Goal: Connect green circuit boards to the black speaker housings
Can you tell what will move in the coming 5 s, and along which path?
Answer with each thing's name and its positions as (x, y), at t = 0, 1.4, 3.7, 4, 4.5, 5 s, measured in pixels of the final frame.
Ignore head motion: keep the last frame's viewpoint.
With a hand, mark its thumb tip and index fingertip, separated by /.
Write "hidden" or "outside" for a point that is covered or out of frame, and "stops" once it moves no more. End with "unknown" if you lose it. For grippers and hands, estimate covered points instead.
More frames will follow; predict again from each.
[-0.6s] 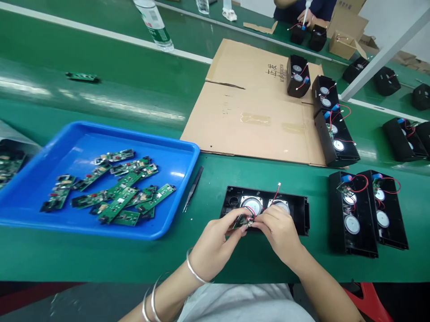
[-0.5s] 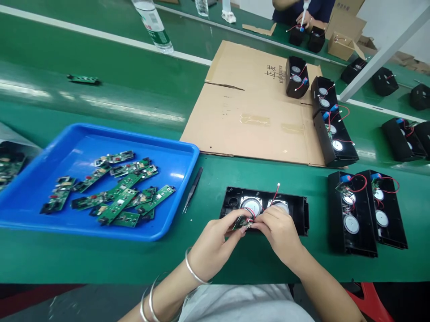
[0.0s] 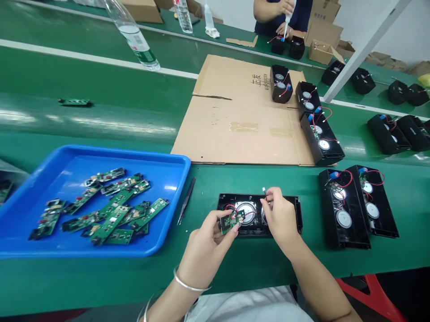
black speaker housing: (260, 216) (260, 216) (350, 184) (383, 128) (355, 138) (357, 136)
green circuit board: (232, 219) (235, 222) (363, 198) hidden hidden hidden
left hand: (237, 226)/(234, 216) (240, 223)/(241, 212) (267, 142)/(263, 146) (308, 138)/(304, 135) (255, 97)/(253, 88) (249, 94)/(248, 85)
right hand: (263, 199)/(262, 199) (254, 217)/(253, 224) (363, 225)/(386, 180) (373, 139)/(393, 134) (347, 131)/(358, 129) (290, 104)/(294, 100)

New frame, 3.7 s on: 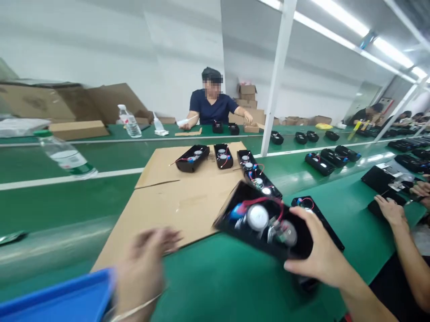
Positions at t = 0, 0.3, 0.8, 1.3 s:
black speaker housing: (265, 225) (290, 167) (285, 175) (285, 174)
left hand: (196, 218)/(196, 221) (248, 190)/(246, 188) (198, 172)/(194, 166) (192, 171)/(190, 164)
right hand: (286, 256)/(287, 211) (289, 175)/(300, 168) (278, 172)/(285, 168) (231, 167)/(233, 163)

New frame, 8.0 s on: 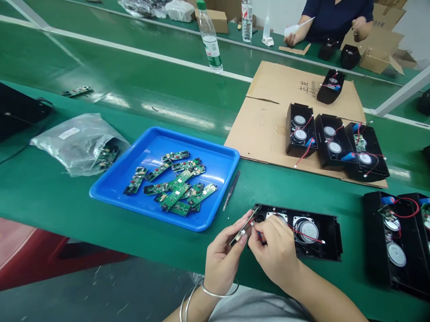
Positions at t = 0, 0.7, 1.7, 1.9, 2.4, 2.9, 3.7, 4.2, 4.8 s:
green circuit board: (245, 226) (248, 218) (262, 242) (263, 231) (265, 227) (267, 225) (263, 234) (253, 223) (253, 222)
left hand: (245, 235)/(246, 222) (243, 225)/(242, 223) (272, 248)/(264, 236) (272, 236)/(267, 220) (271, 235)/(269, 215) (268, 233)/(277, 214) (262, 237)/(275, 231) (260, 229)/(258, 217) (258, 228)/(256, 216)
right hand: (257, 224)/(253, 239) (253, 253)/(259, 222) (308, 230)/(302, 238) (297, 227)/(288, 229) (278, 230)/(276, 241) (278, 232)/(275, 243) (274, 226)/(275, 230) (268, 200)/(267, 204) (266, 200)/(268, 205)

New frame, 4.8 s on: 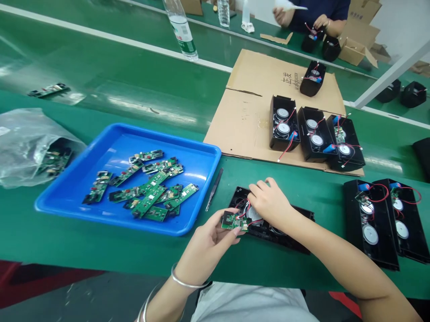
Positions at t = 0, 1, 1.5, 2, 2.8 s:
green circuit board: (235, 221) (251, 218) (256, 220) (255, 220) (257, 225)
left hand: (240, 226)/(239, 214) (256, 224)/(255, 209) (259, 225)/(259, 207) (256, 225)/(262, 208) (258, 229)/(264, 219)
right hand: (250, 197)/(252, 201) (276, 228)/(269, 236) (270, 225)/(265, 231) (265, 226)/(263, 236) (264, 229)/(265, 222)

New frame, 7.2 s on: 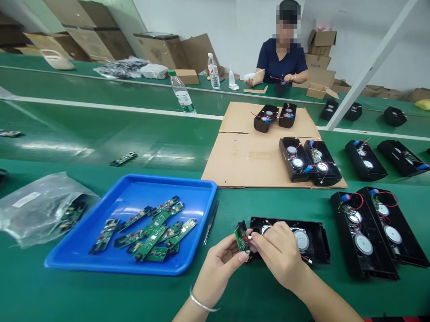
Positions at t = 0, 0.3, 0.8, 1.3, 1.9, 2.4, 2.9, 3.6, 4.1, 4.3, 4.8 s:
green circuit board: (242, 240) (245, 239) (248, 242) (231, 253) (272, 254) (278, 245) (279, 248) (275, 234) (275, 233) (274, 233) (277, 243)
left hand: (249, 252)/(252, 232) (252, 249)/(253, 231) (256, 255)/(258, 244) (246, 258)/(242, 247) (282, 258)/(278, 248) (285, 247)/(280, 237) (282, 249)/(289, 245) (282, 235)/(277, 229) (280, 233)/(276, 225) (280, 233)/(275, 226) (277, 246)/(282, 238)
right hand: (254, 241)/(249, 238) (260, 236)/(255, 245) (260, 242)/(256, 250) (291, 226)/(283, 230) (293, 234)/(286, 234) (292, 246)/(289, 255) (288, 249)/(288, 255) (299, 248)/(295, 254) (291, 251)/(284, 259) (294, 251)/(285, 259) (290, 235)/(287, 237)

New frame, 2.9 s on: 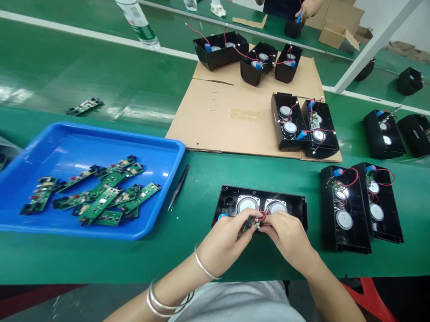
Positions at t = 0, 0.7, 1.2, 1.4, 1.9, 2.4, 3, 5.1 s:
black speaker housing: (261, 211) (261, 211) (261, 211) (261, 211) (261, 211) (261, 211) (261, 211) (364, 120)
black speaker housing: (288, 121) (288, 121) (288, 121) (288, 121) (288, 121) (288, 121) (288, 121) (268, 146)
green circuit board: (251, 224) (247, 208) (247, 207) (246, 207) (247, 219) (246, 216) (246, 210) hidden
left hand: (254, 225)/(263, 221) (254, 211)/(252, 202) (252, 209)/(251, 199) (252, 208)/(250, 199) (247, 223)/(256, 213) (246, 215)/(249, 200) (243, 214)/(252, 198) (266, 142)/(271, 139)
right hand: (261, 225)/(262, 230) (276, 223)/(271, 228) (267, 225)/(258, 232) (270, 225)/(259, 232) (268, 209)/(264, 211) (264, 209)/(260, 212) (256, 215)/(257, 227) (356, 123)/(373, 118)

